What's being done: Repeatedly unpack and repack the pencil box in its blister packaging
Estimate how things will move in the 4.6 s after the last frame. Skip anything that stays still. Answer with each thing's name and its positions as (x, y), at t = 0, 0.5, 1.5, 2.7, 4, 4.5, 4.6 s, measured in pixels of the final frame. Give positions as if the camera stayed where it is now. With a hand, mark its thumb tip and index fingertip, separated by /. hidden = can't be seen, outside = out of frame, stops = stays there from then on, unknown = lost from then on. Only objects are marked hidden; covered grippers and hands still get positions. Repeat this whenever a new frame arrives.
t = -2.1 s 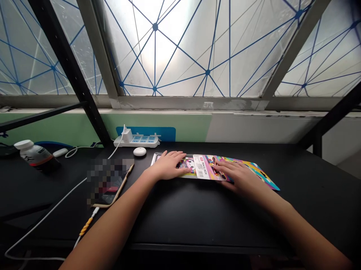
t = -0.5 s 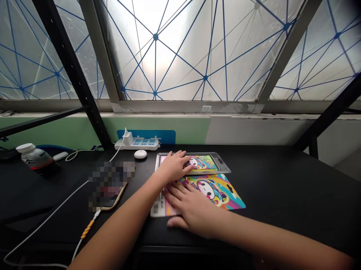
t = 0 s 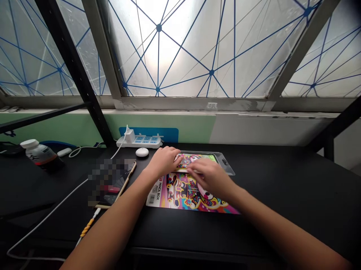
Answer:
green cartoon pencil box: (192, 162) (194, 162) (194, 163) (193, 195) (197, 195) (196, 192) (197, 192)
left hand: (184, 157)/(182, 155) (182, 158)/(180, 155) (182, 157)/(178, 152) (167, 208)/(160, 177) (163, 204)/(161, 183) (164, 203)/(161, 178) (165, 203)/(162, 177)
right hand: (189, 172)/(187, 174) (206, 165)/(204, 157) (205, 169)/(207, 156) (219, 218)/(218, 198) (230, 208)/(225, 191) (229, 195)/(229, 181) (227, 196)/(226, 183)

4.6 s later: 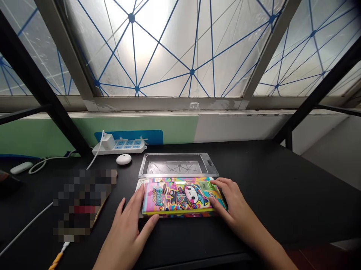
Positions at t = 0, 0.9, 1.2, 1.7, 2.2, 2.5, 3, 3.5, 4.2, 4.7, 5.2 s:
green cartoon pencil box: (183, 197) (180, 198) (183, 198) (181, 203) (182, 205) (182, 199) (181, 200) (182, 196) (186, 161) (177, 165) (176, 164)
left hand: (151, 214)/(146, 186) (147, 211)/(142, 183) (148, 212)/(141, 183) (139, 209)/(147, 188) (145, 214)/(145, 189) (137, 218)/(145, 190) (137, 220)/(143, 190) (147, 216)/(143, 189) (163, 171)/(159, 153) (155, 169)/(152, 165) (165, 176)/(163, 164)
right hand: (212, 197)/(210, 183) (176, 184)/(178, 186) (177, 181)/(179, 182) (196, 236)/(195, 234) (219, 219)/(212, 192) (222, 207)/(214, 189) (222, 202)/(216, 191) (218, 206)/(215, 187) (216, 174)/(217, 171) (201, 174)/(202, 161) (200, 205)/(193, 197)

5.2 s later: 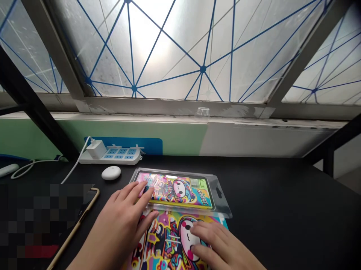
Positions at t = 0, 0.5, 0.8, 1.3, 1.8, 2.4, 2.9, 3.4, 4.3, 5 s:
colorful printed backing card: (178, 241) (173, 251) (180, 261) outside (224, 196) (237, 214) (249, 214) (250, 221) (267, 225) (266, 216)
clear plastic blister tray: (179, 192) (179, 192) (168, 193) (165, 188) (161, 198) (160, 201) (160, 200) (160, 202) stops
green cartoon pencil box: (174, 191) (174, 191) (163, 192) (161, 187) (157, 196) (158, 200) (158, 199) (158, 199) stops
left hand: (155, 210)/(155, 189) (160, 215)/(159, 193) (153, 198)/(148, 200) (174, 184)/(169, 167) (169, 193)/(170, 176) (170, 198)/(173, 179) (169, 197)/(172, 180) (172, 198)/(172, 180) (178, 208)/(175, 181) (177, 207)/(174, 181)
right hand: (201, 269)/(192, 253) outside/(183, 237) outside/(196, 244) (194, 239)/(203, 237) (218, 178)/(224, 185) (220, 194)/(229, 201) (231, 189)/(246, 196) (227, 195)/(238, 204) (224, 199)/(224, 203) (223, 187)/(225, 190)

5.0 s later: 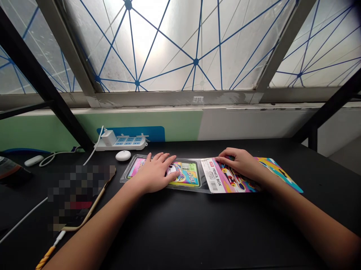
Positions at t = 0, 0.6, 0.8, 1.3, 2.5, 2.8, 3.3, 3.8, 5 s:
colorful printed backing card: (249, 175) (240, 182) (239, 180) (231, 178) (237, 176) (248, 180) (254, 180) (244, 182) (234, 188)
clear plastic blister tray: (166, 173) (180, 178) (186, 178) (187, 177) (172, 171) (174, 172) (174, 172) (173, 175) (190, 185)
green cartoon pencil box: (164, 172) (178, 177) (182, 177) (181, 177) (171, 170) (172, 171) (172, 170) (172, 174) (181, 183)
left hand: (180, 172)/(176, 158) (187, 162)/(189, 158) (157, 140)/(165, 144) (144, 140)/(158, 146) (173, 163)/(176, 158) (178, 166)/(179, 159) (177, 167)/(179, 160) (180, 170)/(183, 162) (157, 144)/(166, 147)
right hand: (216, 158)/(218, 162) (206, 161)/(211, 167) (212, 165)/(214, 166) (200, 169)/(197, 155) (211, 159)/(214, 164) (213, 164)/(226, 168) (215, 164)/(226, 169) (206, 162)/(210, 165) (209, 179)/(205, 168)

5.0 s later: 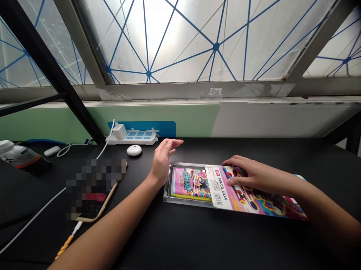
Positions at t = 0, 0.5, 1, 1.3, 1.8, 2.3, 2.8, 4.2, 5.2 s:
colorful printed backing card: (258, 193) (216, 186) (223, 188) (223, 183) (220, 178) (219, 177) (213, 172) (202, 171) (201, 182)
clear plastic blister tray: (209, 187) hidden hidden hidden hidden hidden hidden (202, 166) (200, 171)
green cartoon pencil box: (199, 184) hidden hidden hidden hidden hidden hidden (196, 163) (199, 168)
left hand: (172, 141)/(181, 144) (165, 140)/(175, 141) (173, 163)/(179, 146) (176, 159)/(177, 145) (177, 151)/(170, 141) (175, 148)/(172, 144) (169, 141)/(177, 149) (150, 131)/(172, 142) (192, 166)/(190, 156)
right hand: (228, 181)/(221, 168) (176, 176)/(181, 165) (220, 175)/(216, 163) (219, 170)/(217, 163) (217, 166)/(218, 161) (215, 166)/(221, 166) (216, 164)/(225, 158) (208, 177)/(205, 178) (214, 176)/(210, 158)

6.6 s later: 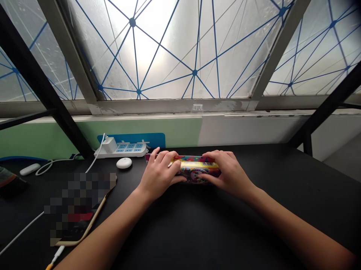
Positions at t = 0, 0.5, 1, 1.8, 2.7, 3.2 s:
colorful printed backing card: (186, 160) (190, 171) (185, 173) (182, 173) (187, 181) (187, 181)
clear plastic blister tray: (186, 171) (190, 180) hidden hidden hidden hidden
green cartoon pencil box: (187, 172) (190, 180) hidden hidden hidden hidden
left hand: (186, 176)/(179, 167) (189, 187)/(185, 177) (189, 189)/(181, 162) (188, 188)/(179, 163) (182, 205)/(184, 165) (175, 202)/(181, 167)
right hand: (200, 174)/(202, 158) (199, 181)/(194, 174) (190, 200)/(180, 177) (207, 203)/(194, 181) (189, 212)/(177, 179) (194, 217)/(179, 179)

